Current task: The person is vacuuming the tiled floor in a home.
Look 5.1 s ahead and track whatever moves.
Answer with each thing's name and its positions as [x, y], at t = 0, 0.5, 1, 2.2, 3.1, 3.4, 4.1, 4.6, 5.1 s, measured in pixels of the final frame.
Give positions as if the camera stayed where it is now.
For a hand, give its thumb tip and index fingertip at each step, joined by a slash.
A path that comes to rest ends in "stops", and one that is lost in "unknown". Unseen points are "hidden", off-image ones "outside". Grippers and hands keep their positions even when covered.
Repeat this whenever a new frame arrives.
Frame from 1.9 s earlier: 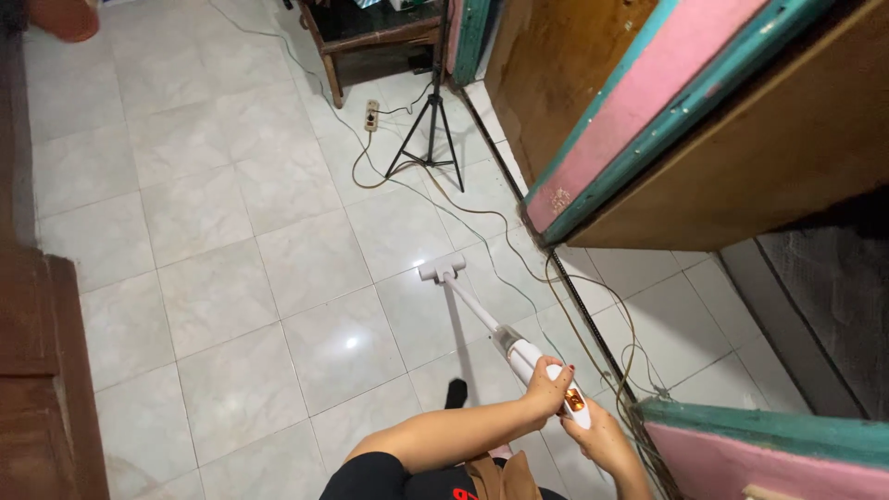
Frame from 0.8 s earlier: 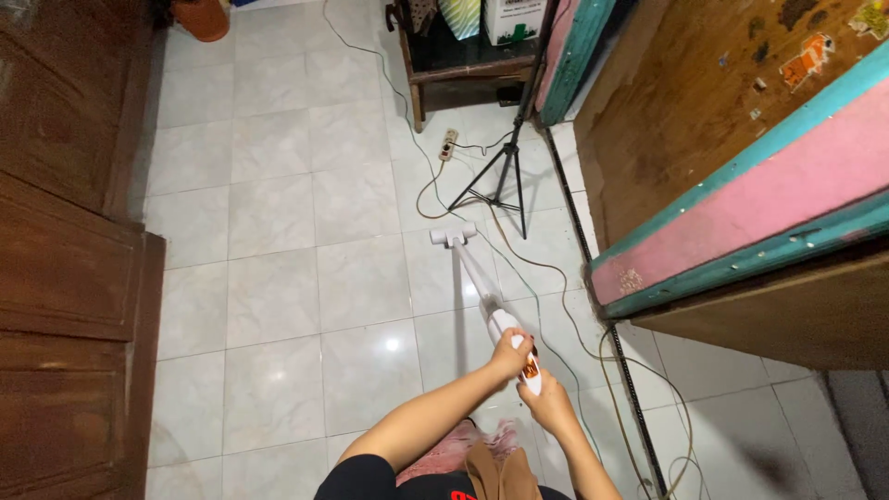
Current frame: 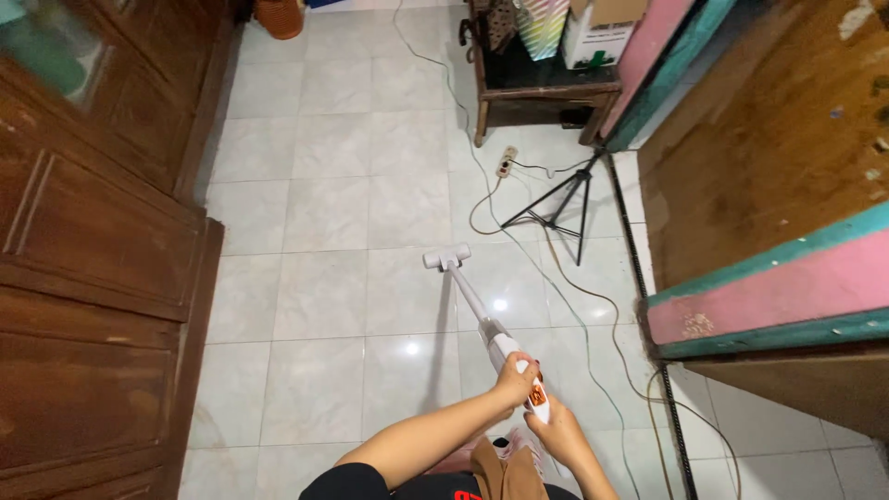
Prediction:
white stick vacuum cleaner: [490, 331] [449, 322] [433, 322] [386, 311] [353, 306] [344, 358] [338, 433] [340, 498] outside
left hand: [538, 361]/[531, 357] [493, 359]/[487, 356] [476, 359]/[471, 354] [411, 327]/[416, 329] [380, 332]/[383, 334] [373, 390]/[379, 392] [372, 468]/[376, 471] outside outside
right hand: [527, 412]/[530, 398] [479, 411]/[486, 402] [456, 409]/[470, 402] [373, 385]/[384, 392] [341, 388]/[345, 391] [338, 466]/[337, 460] outside outside outside

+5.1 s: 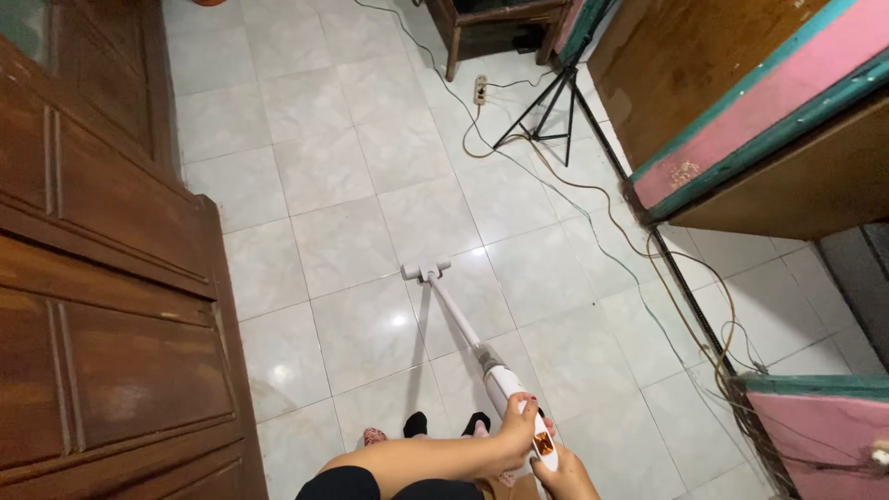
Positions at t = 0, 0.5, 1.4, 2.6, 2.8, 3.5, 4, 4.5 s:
white stick vacuum cleaner: [486, 358] [499, 301] [537, 381] outside outside outside outside outside
left hand: [536, 398]/[534, 396] [534, 327]/[532, 328] [583, 417]/[581, 416] outside outside outside outside outside
right hand: [532, 461]/[531, 448] [531, 376]/[534, 382] [582, 485]/[584, 490] outside outside outside outside outside

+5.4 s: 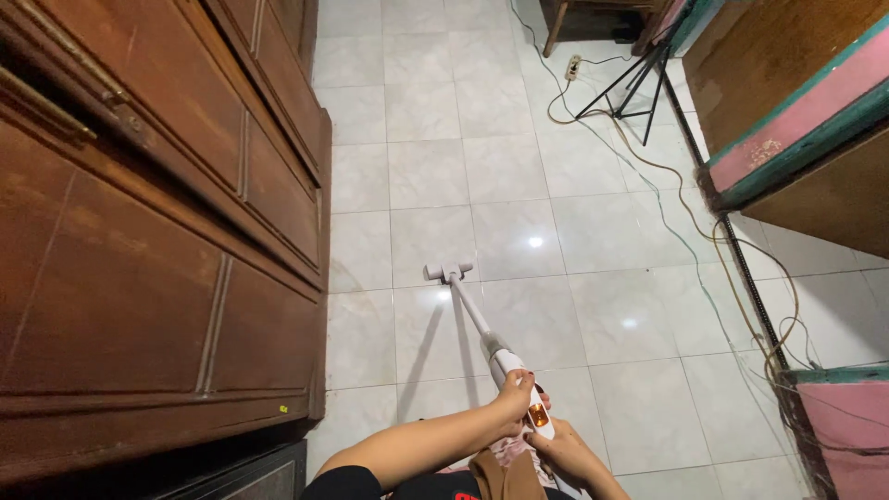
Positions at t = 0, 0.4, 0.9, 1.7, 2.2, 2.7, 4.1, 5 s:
white stick vacuum cleaner: [493, 344] [471, 324] [443, 294] [429, 247] [478, 282] [500, 298] [509, 171] [517, 92]
left hand: [531, 372]/[530, 372] [512, 348]/[512, 351] [476, 320]/[477, 320] [456, 267]/[458, 270] [511, 305]/[513, 310] [543, 320]/[544, 324] [547, 195]/[546, 202] [544, 114]/[543, 121]
right hand: [528, 437]/[530, 441] [507, 410]/[510, 414] [472, 370]/[474, 372] [450, 306]/[453, 310] [508, 352]/[513, 353] [532, 367]/[542, 371] [536, 213]/[547, 222] [539, 119]/[547, 128]

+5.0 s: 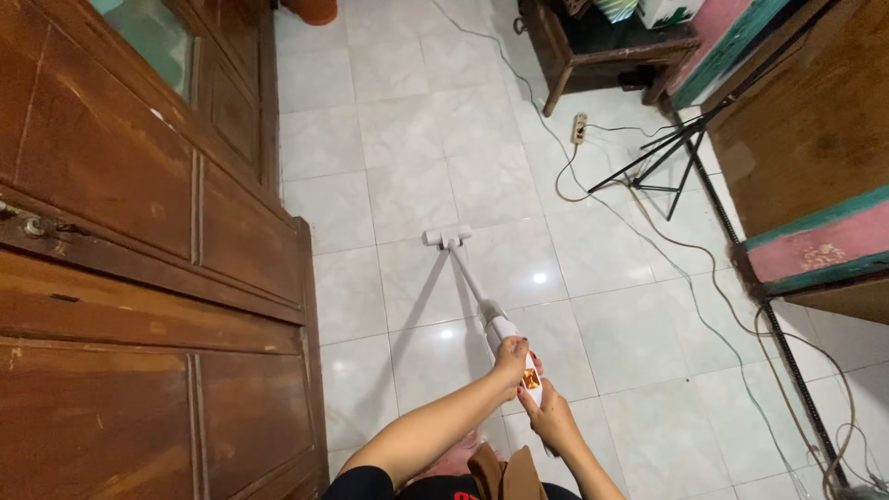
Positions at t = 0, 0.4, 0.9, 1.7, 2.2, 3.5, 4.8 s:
white stick vacuum cleaner: [489, 311] [476, 311] [450, 354] [396, 398] outside [425, 300] [406, 263]
left hand: [526, 338]/[525, 339] [514, 338]/[515, 338] [488, 380]/[490, 379] [439, 419]/[441, 418] outside [468, 326]/[467, 325] [443, 270]/[444, 276]
right hand: [518, 389]/[529, 387] [508, 389]/[518, 380] [479, 442]/[491, 428] [419, 495]/[439, 482] outside [450, 379]/[469, 375] [432, 317]/[456, 308]

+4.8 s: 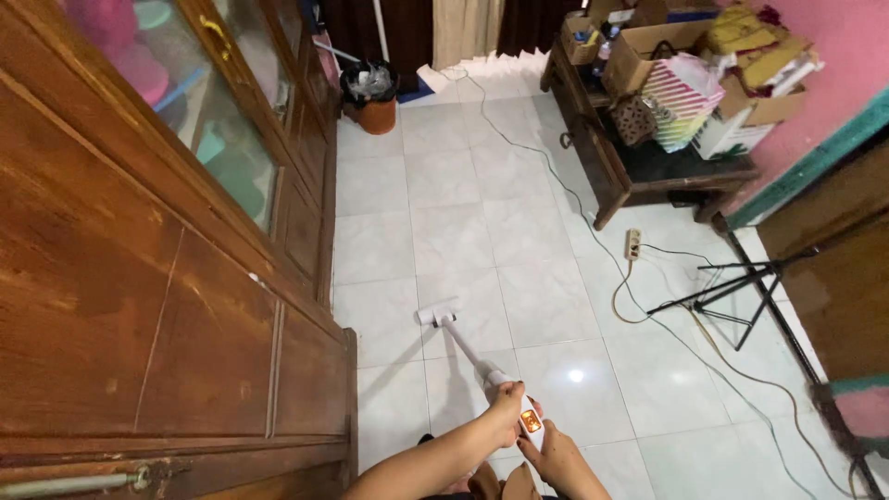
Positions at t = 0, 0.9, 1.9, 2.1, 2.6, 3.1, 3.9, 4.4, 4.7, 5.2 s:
white stick vacuum cleaner: [488, 372] [479, 293] [462, 302] [465, 292] [447, 255] [433, 233] [419, 156] [427, 120] [424, 98] [437, 91]
left hand: [522, 380]/[522, 385] [514, 311]/[513, 316] [488, 314]/[493, 325] [495, 303]/[497, 309] [474, 268]/[473, 272] [454, 247]/[457, 252] [436, 167]/[442, 174] [443, 125]/[446, 132] [442, 104]/[448, 117] [455, 98]/[458, 106]
right hand: [521, 437]/[541, 426] [500, 350]/[515, 346] [476, 363]/[492, 366] [481, 348]/[491, 353] [456, 306]/[464, 313] [441, 289]/[456, 297] [431, 211]/[432, 211] [441, 168]/[445, 169] [431, 135]/[444, 143] [449, 133]/[451, 130]

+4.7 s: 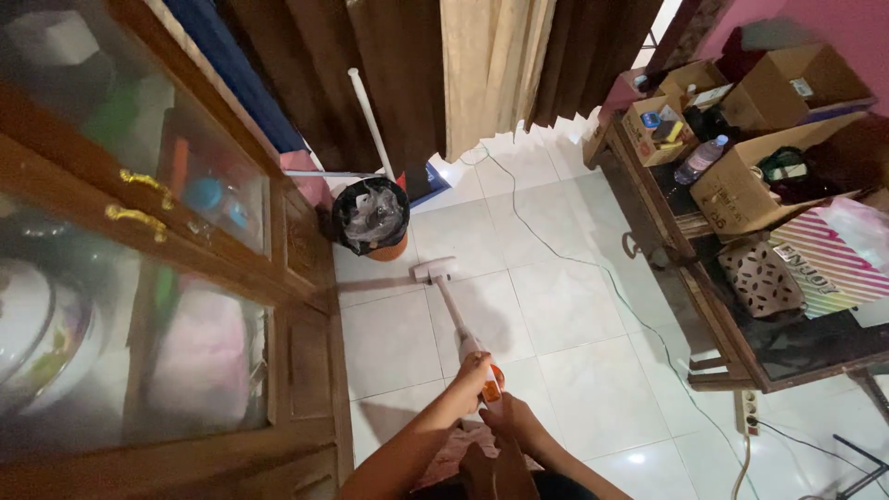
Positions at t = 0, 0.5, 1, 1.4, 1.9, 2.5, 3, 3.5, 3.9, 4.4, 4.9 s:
white stick vacuum cleaner: [468, 342] [482, 325] [495, 309] [513, 321] [537, 306] [551, 300] [545, 307] [571, 333] [584, 342] [596, 366] [581, 385]
left hand: [491, 352]/[498, 368] [506, 339]/[508, 348] [523, 327]/[525, 336] [548, 341]/[550, 348] [567, 327]/[569, 336] [580, 323]/[579, 329] [581, 334]/[579, 338] [607, 362]/[606, 369] [618, 374]/[615, 380] [624, 397]/[621, 400] [617, 417]/[618, 423]
right hand: [480, 409]/[495, 410] [502, 397]/[502, 387] [512, 372]/[523, 379] [544, 396]/[552, 390] [562, 366]/[573, 373] [568, 357]/[581, 368] [561, 367]/[578, 382] [594, 393]/[609, 411] [608, 409]/[622, 415] [622, 440]/[634, 453] [613, 473]/[630, 485]

